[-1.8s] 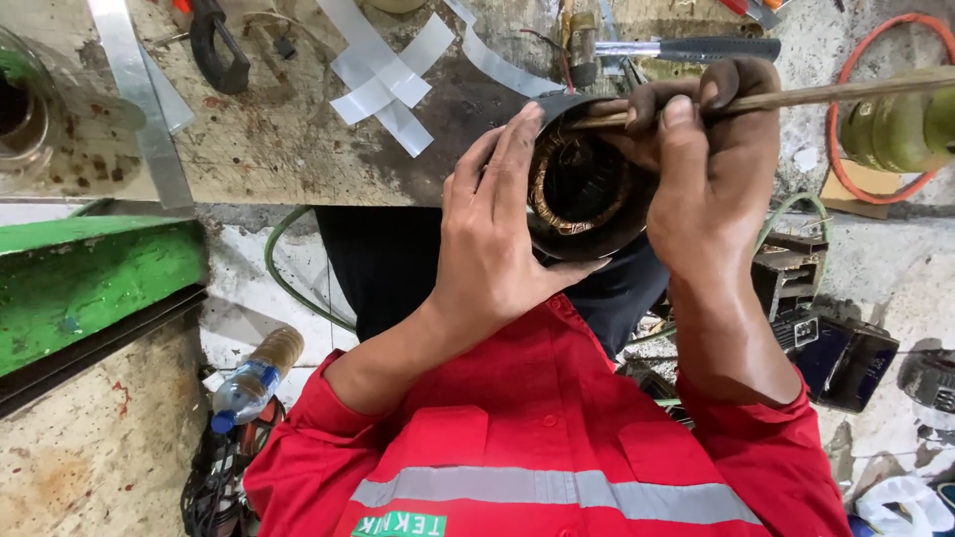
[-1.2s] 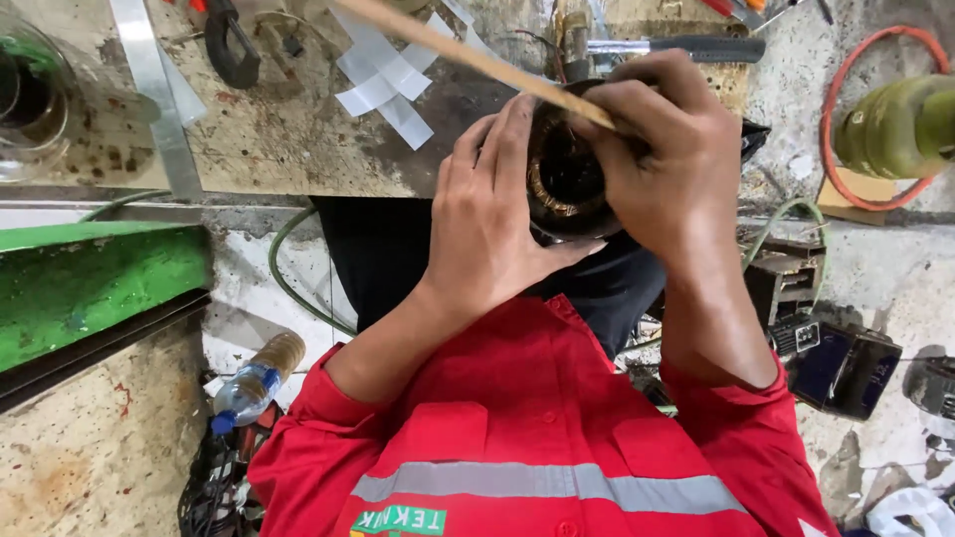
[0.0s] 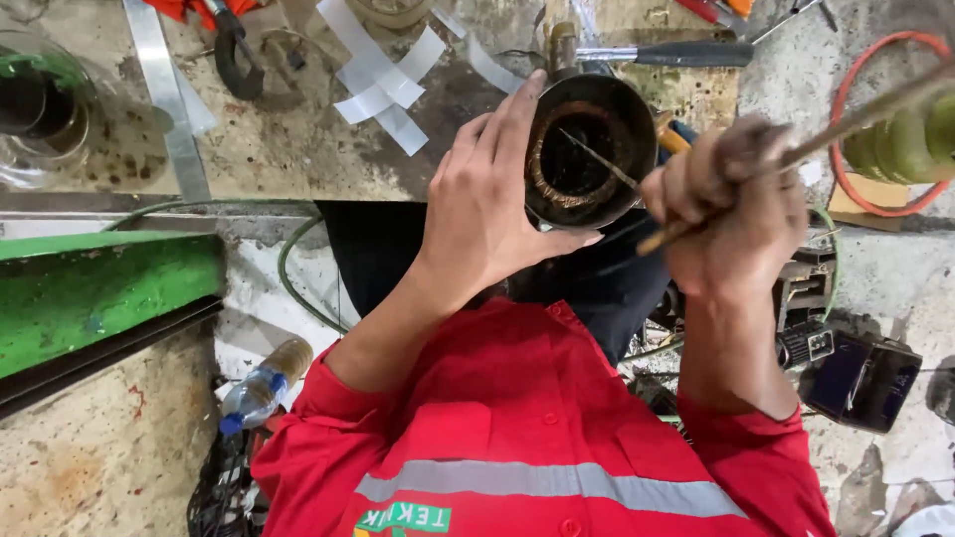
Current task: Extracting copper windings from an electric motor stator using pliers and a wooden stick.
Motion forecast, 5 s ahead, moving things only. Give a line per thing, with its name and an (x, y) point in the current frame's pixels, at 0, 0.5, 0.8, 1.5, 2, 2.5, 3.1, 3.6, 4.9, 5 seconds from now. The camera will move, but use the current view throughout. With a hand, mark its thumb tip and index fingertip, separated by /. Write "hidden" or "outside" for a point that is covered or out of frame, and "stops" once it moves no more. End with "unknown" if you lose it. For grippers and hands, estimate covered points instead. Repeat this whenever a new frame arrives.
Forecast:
motor stator with copper windings: (585, 152) (589, 147) (577, 146) (564, 149) (575, 147) (572, 146) (570, 145) (571, 139) (579, 142) (578, 144)
long wooden stick: (806, 149) (804, 212) (787, 115) (748, 141) (771, 120) (746, 55) (725, 24) (702, 18) (695, 22) (681, 20)
thin copper wire strand: (604, 161) (607, 189) (604, 181) (589, 215) (604, 219) (617, 207) (619, 207) (625, 202) (631, 204) (631, 207)
left hand: (608, 234)/(533, 81) (610, 195)/(616, 191) (607, 207)/(604, 207) (596, 216)/(595, 212) (600, 199)/(589, 214) (623, 194)/(607, 206) (621, 196)/(609, 208) (624, 194)/(605, 206) (629, 201)/(609, 208) (630, 203)/(610, 211)
right hand: (772, 137)/(729, 173) (779, 195)/(710, 225) (822, 89)/(761, 90) (651, 88)/(637, 109) (771, 95)/(726, 102) (678, 29)/(662, 62) (666, 1)/(646, 62) (616, 21)/(610, 72) (651, 11)/(640, 49) outside/(628, 55)

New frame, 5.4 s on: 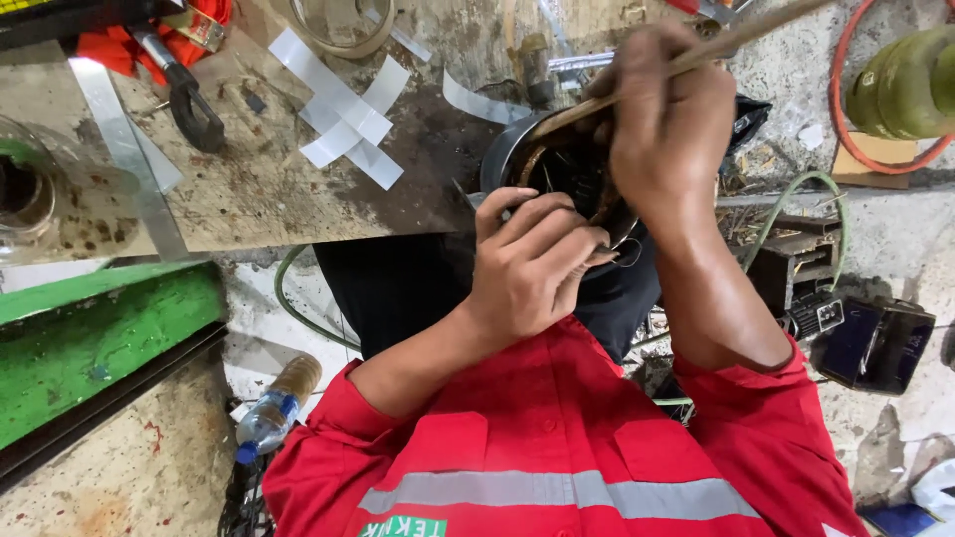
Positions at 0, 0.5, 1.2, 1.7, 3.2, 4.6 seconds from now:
motor stator with copper windings: (561, 179) (571, 187) (571, 198) (573, 195) (589, 179) (599, 160)
long wooden stick: (694, 57) (778, 67) (778, 81) (794, 142) (821, 258) (814, 326)
thin copper wire strand: (624, 254) hidden hidden (531, 164) (608, 142) (622, 209)
left hand: (605, 241)/(600, 243) (646, 237)/(632, 242) (552, 322)/(584, 299) (576, 249)/(456, 177) (611, 163)/(596, 132) (633, 206)/(618, 207)
right hand: (633, 40)/(604, 80) (680, 74)/(636, 68) (682, 68)/(646, 61) (677, 92)/(650, 78) (754, 206)/(705, 169) (678, 180)/(670, 175)

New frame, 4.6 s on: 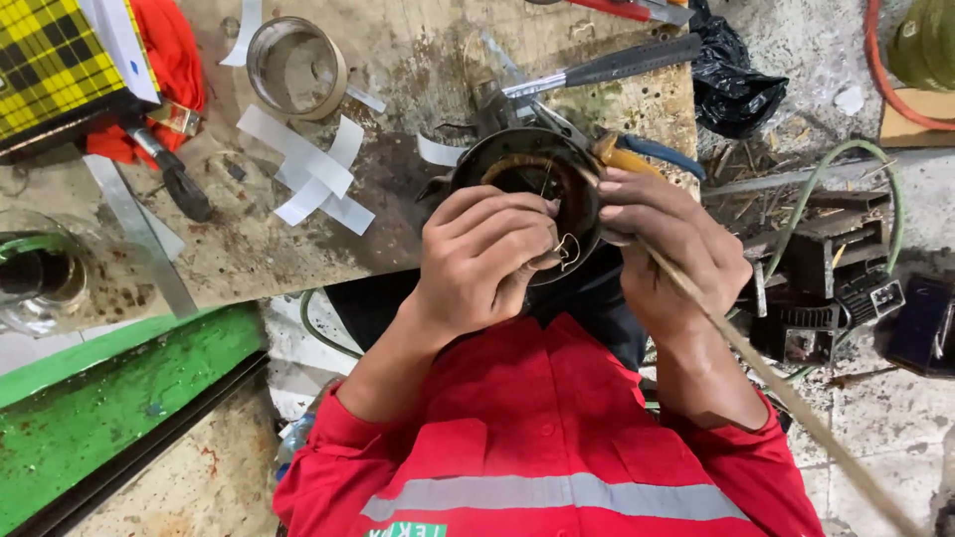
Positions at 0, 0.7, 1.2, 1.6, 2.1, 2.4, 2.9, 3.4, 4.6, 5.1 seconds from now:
motor stator with copper windings: (527, 203) (538, 214) (536, 211) (533, 210) (533, 216) (533, 218) (532, 225) (528, 231) (535, 204) (534, 220)
long wooden stick: (754, 361) (756, 377) (726, 405) (795, 384) (810, 276) (805, 266) (809, 275) (823, 256) (769, 277) (755, 184)
thin copper wire strand: (560, 246) (548, 187) (513, 157) (552, 253) (524, 245) (469, 205) (508, 246) (462, 211) (520, 185) (517, 191)
left hand: (554, 250)/(552, 247) (539, 171)/(549, 177) (517, 94)/(529, 105) (535, 283)/(551, 275) (519, 259)/(517, 288) (461, 248)/(475, 265) (473, 262)/(497, 257) (383, 248)/(401, 263) (518, 192)/(487, 229) (570, 227)/(537, 228)
right hand: (605, 216)/(602, 209) (610, 221)/(595, 222) (607, 237)/(594, 225) (625, 212)/(617, 220) (660, 203)/(613, 185) (650, 196)/(606, 181) (653, 208)/(604, 192) (650, 217)/(620, 184) (601, 185)/(625, 194) (685, 179)/(675, 160)

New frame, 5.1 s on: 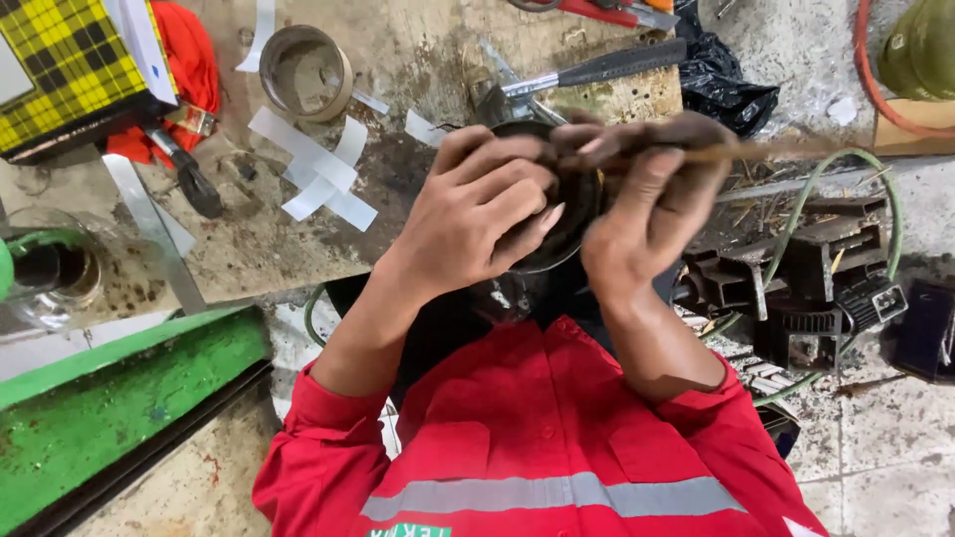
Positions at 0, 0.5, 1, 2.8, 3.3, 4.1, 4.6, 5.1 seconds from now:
motor stator with copper windings: (525, 197) (528, 182) (523, 199) (490, 189) (476, 195) (468, 184) (472, 191) (472, 196)
long wooden stick: (731, 152) (787, 189) (769, 187) (594, 76) (556, 83) (737, 112) (704, 261) (695, 353)
thin copper wire strand: (511, 173) (508, 178) (494, 192) (458, 209) (453, 175) (471, 177) (486, 189) (487, 196)
left hand: (561, 207)/(531, 210) (509, 213)/(476, 234) (485, 256)/(459, 261) (351, 210)/(361, 233) (469, 196)/(417, 162) (486, 188)/(465, 179) (490, 218)/(476, 221) (470, 227)/(480, 239)
right hand: (666, 151)/(656, 133) (668, 161)/(661, 153) (659, 171)/(654, 156) (563, 153)/(564, 142) (532, 164)/(532, 154) (655, 146)/(595, 145) (575, 197)/(558, 182) (572, 250)/(556, 249)

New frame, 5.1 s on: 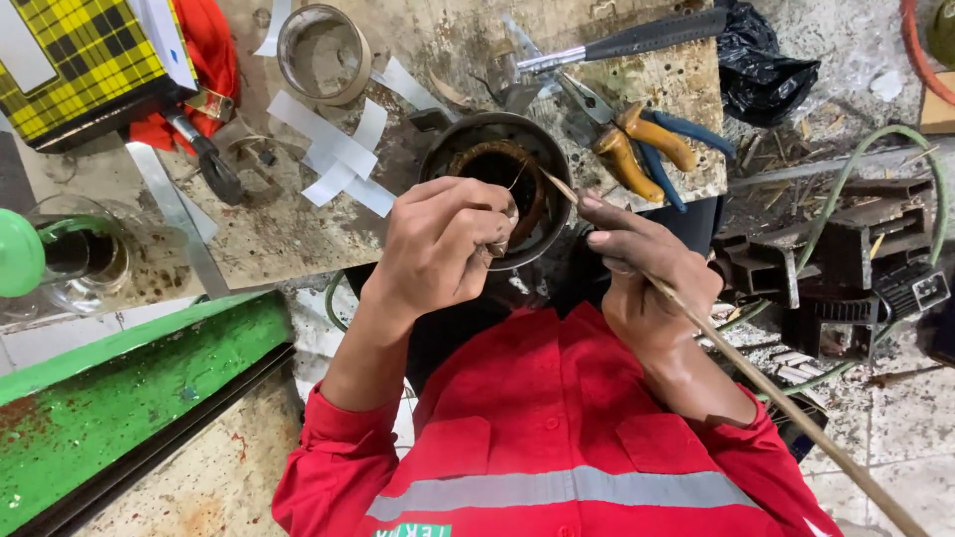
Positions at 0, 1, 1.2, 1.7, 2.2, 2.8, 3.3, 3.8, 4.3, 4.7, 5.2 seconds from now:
motor stator with copper windings: (497, 188) (493, 172) (488, 172) (486, 182) (495, 208) (498, 205) (498, 207) (498, 205) (495, 210) (498, 214) (488, 196)
long wooden stick: (731, 355) (706, 339) (668, 340) (638, 364) (696, 340) (699, 346) (680, 325) (676, 338) (640, 342) (658, 251) (517, 47)
thin copper wire strand: (512, 188) (505, 171) (501, 171) (500, 180) (505, 208) (504, 214) (506, 216) (508, 214) (511, 214) (508, 217) (491, 220)
left hand: (494, 220)/(504, 233) (490, 204)/(501, 222) (484, 208)/(495, 226) (487, 218)/(498, 239) (486, 260)/(519, 280) (519, 285)/(526, 286) (529, 288)/(525, 289) (531, 290)/(523, 295) (534, 279)/(527, 290) (526, 274)/(509, 293) (501, 166)/(495, 157)
right hand: (602, 245)/(584, 243) (586, 228)/(564, 225) (577, 239)/(557, 234) (560, 257)/(538, 237) (605, 258)/(567, 242) (615, 285)/(585, 273) (590, 265)/(570, 260) (606, 298)/(573, 289) (584, 301)/(559, 280) (700, 283)/(631, 264) (531, 140)/(513, 119)

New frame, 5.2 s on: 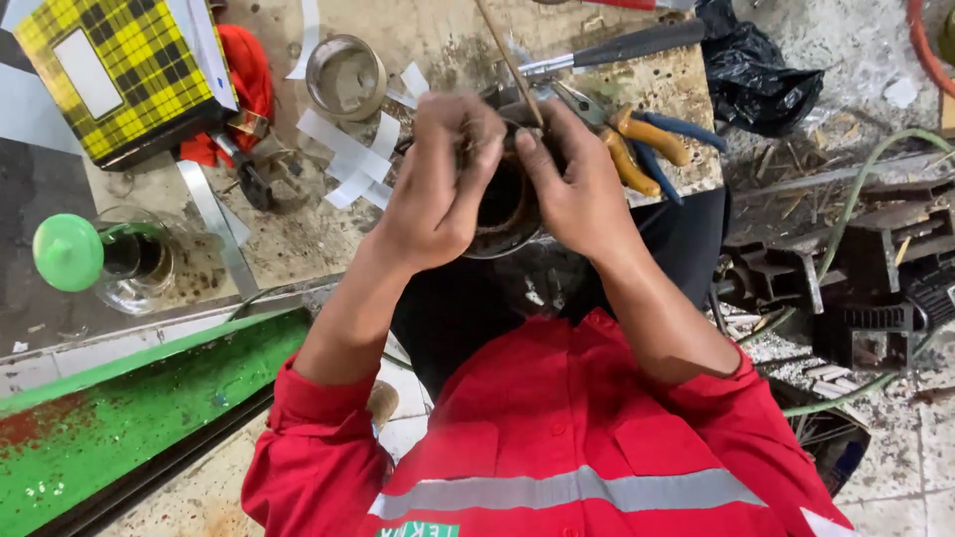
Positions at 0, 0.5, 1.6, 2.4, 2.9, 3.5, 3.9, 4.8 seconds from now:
motor stator with copper windings: (485, 186) (487, 202) (494, 201) (507, 204) (509, 211) (508, 207) (511, 204) (511, 219)
long wooden stick: (504, 52) (482, 63) (660, 185) (706, 330) (690, 336) (689, 331) (722, 321) (721, 339)
thin copper wire strand: (485, 203) (461, 200) (507, 195) (511, 194) (510, 203) (512, 203) (511, 204) (514, 224)
left hand: (489, 150)/(482, 141) (379, 177)/(367, 198) (517, 209)/(491, 232) (528, 249)/(501, 259) (536, 250)/(507, 264) (533, 252)/(505, 267) (523, 246)/(507, 268) (526, 261)/(506, 280)
right hand: (520, 132)/(505, 117) (524, 146)/(514, 133) (678, 174)/(642, 159) (588, 243)/(569, 234) (606, 265)/(569, 253) (604, 243)/(575, 247) (612, 250)/(573, 253) (604, 245)/(577, 261)

